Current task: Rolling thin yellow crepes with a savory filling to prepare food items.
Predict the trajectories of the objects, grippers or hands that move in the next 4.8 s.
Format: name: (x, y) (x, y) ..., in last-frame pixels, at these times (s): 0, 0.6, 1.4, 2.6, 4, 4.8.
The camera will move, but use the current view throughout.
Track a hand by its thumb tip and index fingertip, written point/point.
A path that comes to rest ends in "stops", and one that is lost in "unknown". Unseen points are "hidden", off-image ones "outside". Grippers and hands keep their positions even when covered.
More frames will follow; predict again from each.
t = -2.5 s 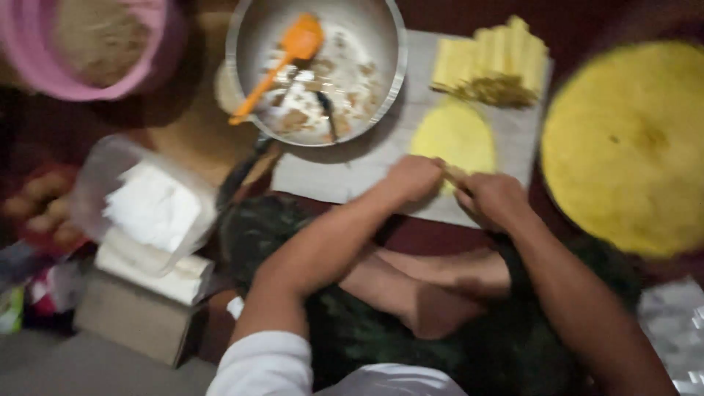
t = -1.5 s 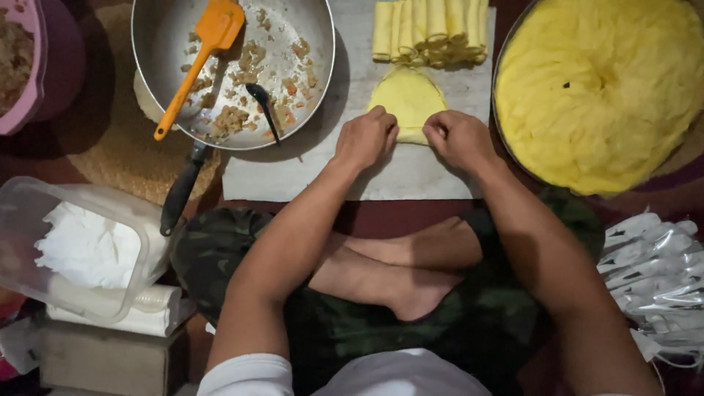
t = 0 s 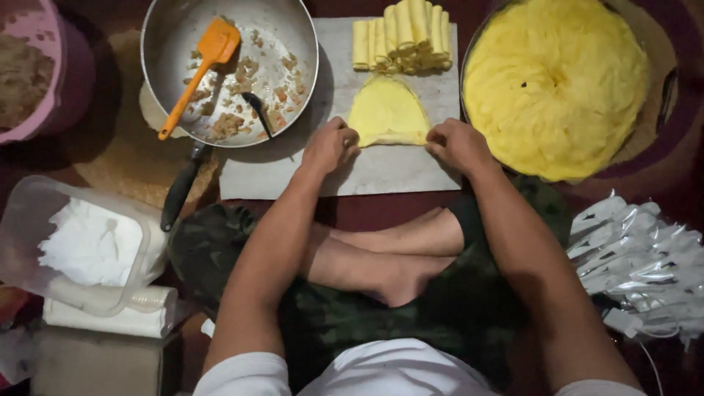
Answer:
left hand: (356, 151)/(352, 147) (358, 147)/(355, 144) (365, 147)/(362, 142) (382, 150)/(381, 144) (376, 129)/(372, 102) (387, 156)/(384, 140)
right hand: (427, 148)/(430, 141) (430, 138)/(434, 132) (404, 149)/(395, 140) (395, 156)/(384, 126) (391, 160)/(383, 141) (393, 123)/(395, 98)

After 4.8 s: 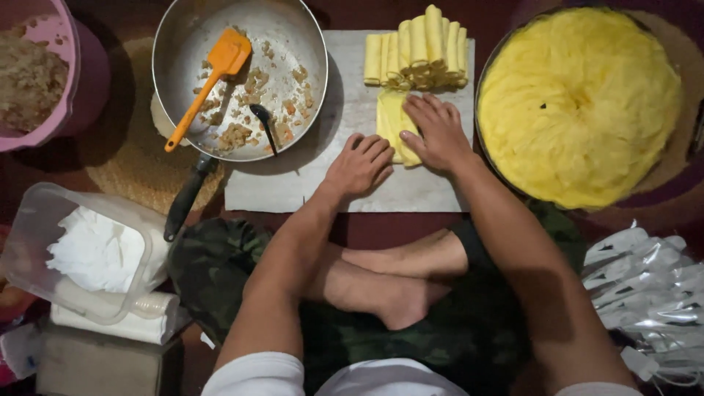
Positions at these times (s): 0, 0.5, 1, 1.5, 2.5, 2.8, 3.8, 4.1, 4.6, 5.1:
left hand: (395, 167)/(392, 150) (397, 167)/(394, 146) (393, 162)/(392, 149) (394, 155)/(392, 142) (395, 158)/(389, 150) (392, 149)/(393, 140) (396, 144)/(386, 136) (397, 153)/(389, 137) (396, 145)/(387, 130) (392, 138)/(387, 125)
right hand: (402, 133)/(405, 106) (425, 164)/(427, 130) (413, 167)/(413, 148) (410, 156)/(412, 144) (409, 154)/(410, 145) (407, 146)/(407, 140) (409, 156)/(417, 140) (413, 149)/(416, 134) (413, 132)/(417, 124) (408, 143)/(419, 128)

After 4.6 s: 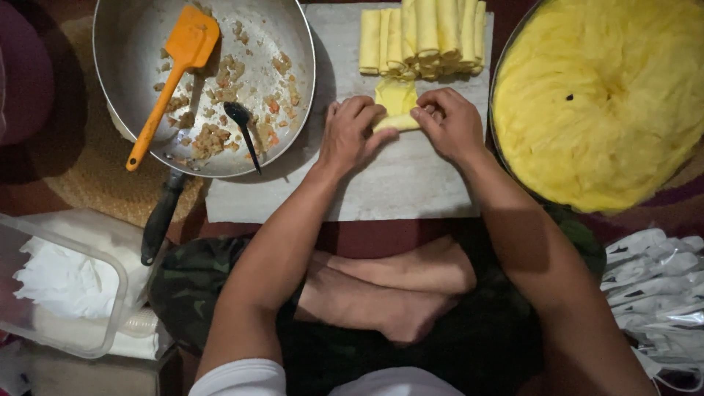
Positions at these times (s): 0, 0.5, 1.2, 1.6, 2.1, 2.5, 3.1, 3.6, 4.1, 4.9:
thin yellow crepe with filling: (397, 110) (399, 109) (400, 105) (400, 103) (399, 102) (399, 112) (391, 134) (391, 124) (391, 123) (394, 145)
left hand: (395, 132)/(384, 114) (391, 125)/(385, 109) (389, 120)/(384, 100) (388, 116)/(382, 95) (389, 113)/(385, 90) (386, 115)/(382, 91) (371, 130)/(371, 129) (381, 137)/(377, 121) (379, 139)/(382, 112) (392, 161)/(395, 146)
right hand: (414, 115)/(419, 106) (409, 129)/(421, 112) (416, 111)/(419, 100) (410, 117)/(416, 101) (407, 116)/(409, 95) (408, 126)/(412, 104) (405, 136)/(409, 126) (399, 131)/(406, 111) (400, 138)/(400, 113) (410, 143)/(402, 107)

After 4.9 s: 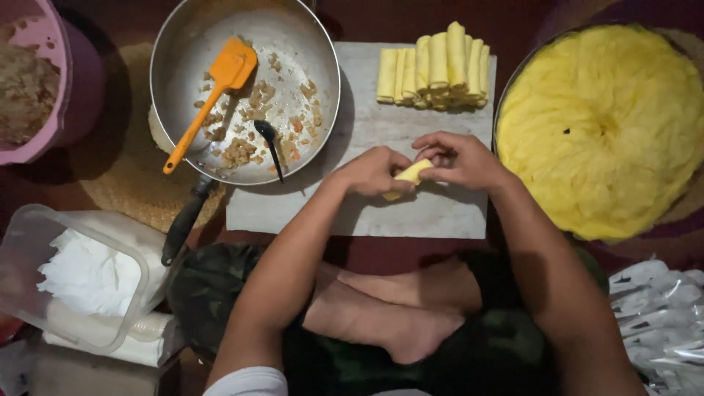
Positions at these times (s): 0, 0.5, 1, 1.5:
thin yellow crepe with filling: (409, 177) (380, 72) (379, 72) (397, 62)
left hand: (408, 191)/(410, 178) (394, 79)/(383, 77) (395, 97)/(378, 81) (405, 99)/(391, 81)
right hand: (424, 176)/(418, 143) (441, 173)/(435, 156) (440, 175)/(436, 156) (475, 171)/(471, 152)

